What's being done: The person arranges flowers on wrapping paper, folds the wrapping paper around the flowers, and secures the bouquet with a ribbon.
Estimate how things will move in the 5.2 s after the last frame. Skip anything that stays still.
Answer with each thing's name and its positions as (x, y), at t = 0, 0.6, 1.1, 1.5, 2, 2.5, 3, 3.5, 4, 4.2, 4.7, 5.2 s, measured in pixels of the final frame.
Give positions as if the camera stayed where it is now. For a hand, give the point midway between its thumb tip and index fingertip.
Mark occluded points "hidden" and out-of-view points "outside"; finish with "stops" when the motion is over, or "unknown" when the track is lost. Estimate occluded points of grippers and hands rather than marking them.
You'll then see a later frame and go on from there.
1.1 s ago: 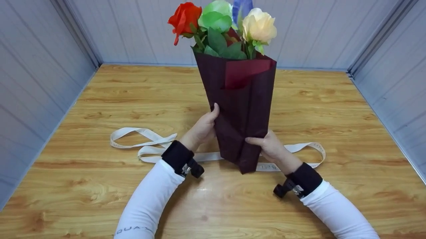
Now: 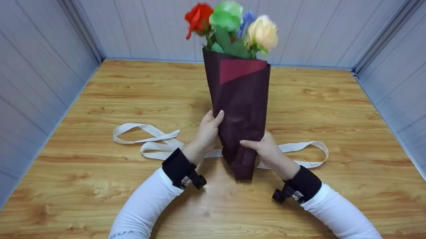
flower bouquet in dark purple wrapping paper: (237, 88) (232, 115) (233, 123) stops
left hand: (224, 108) (228, 145) (221, 158) (223, 156) (229, 154) (226, 159) (229, 168) (229, 163) (225, 152) (223, 145) (231, 135) (229, 136)
right hand: (238, 135) (236, 144) (238, 143) (237, 144) (235, 145) (239, 153) (241, 145) (239, 152) (236, 164) (235, 164) unknown

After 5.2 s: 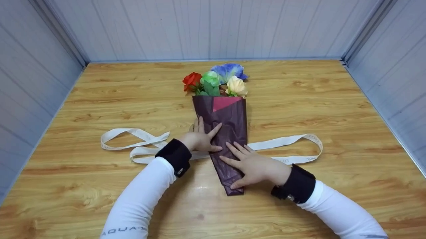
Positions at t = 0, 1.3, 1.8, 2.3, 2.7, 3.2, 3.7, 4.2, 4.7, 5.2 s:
white printed ribbon: (199, 155) (196, 159) (214, 141) (227, 142) (230, 141) (228, 140) (229, 137) (244, 136) (238, 134) (235, 137)
left hand: (220, 134) (162, 172) (219, 131) (241, 127) (241, 127) (239, 124) (238, 120) (249, 133) (246, 139) (243, 129)

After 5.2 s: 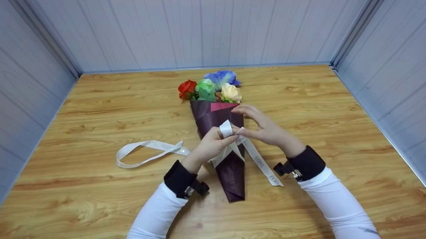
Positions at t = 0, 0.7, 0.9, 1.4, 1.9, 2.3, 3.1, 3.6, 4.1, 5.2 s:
white printed ribbon: (232, 143) (231, 145) (232, 146) (232, 148) (232, 144) (234, 145) (235, 135) (237, 137) (235, 133) (224, 137)
left hand: (239, 135) (239, 136) (239, 137) (239, 135) (234, 133) (233, 132) (234, 149) (233, 148) (223, 140) (194, 124)
right hand: (231, 120) (231, 131) (227, 131) (222, 134) (225, 130) (229, 131) (232, 126) (232, 129) (243, 128) (244, 131)

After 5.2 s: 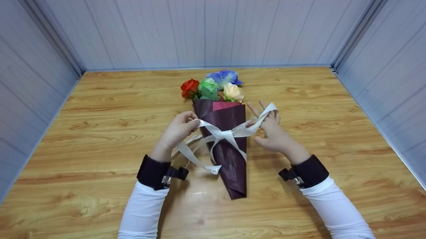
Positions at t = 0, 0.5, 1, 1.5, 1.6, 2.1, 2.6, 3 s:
left hand: (197, 122) (189, 122) (177, 127) (174, 122) (174, 122) (167, 129) (161, 128) (169, 121)
right hand: (246, 130) (256, 132) (305, 104) unknown

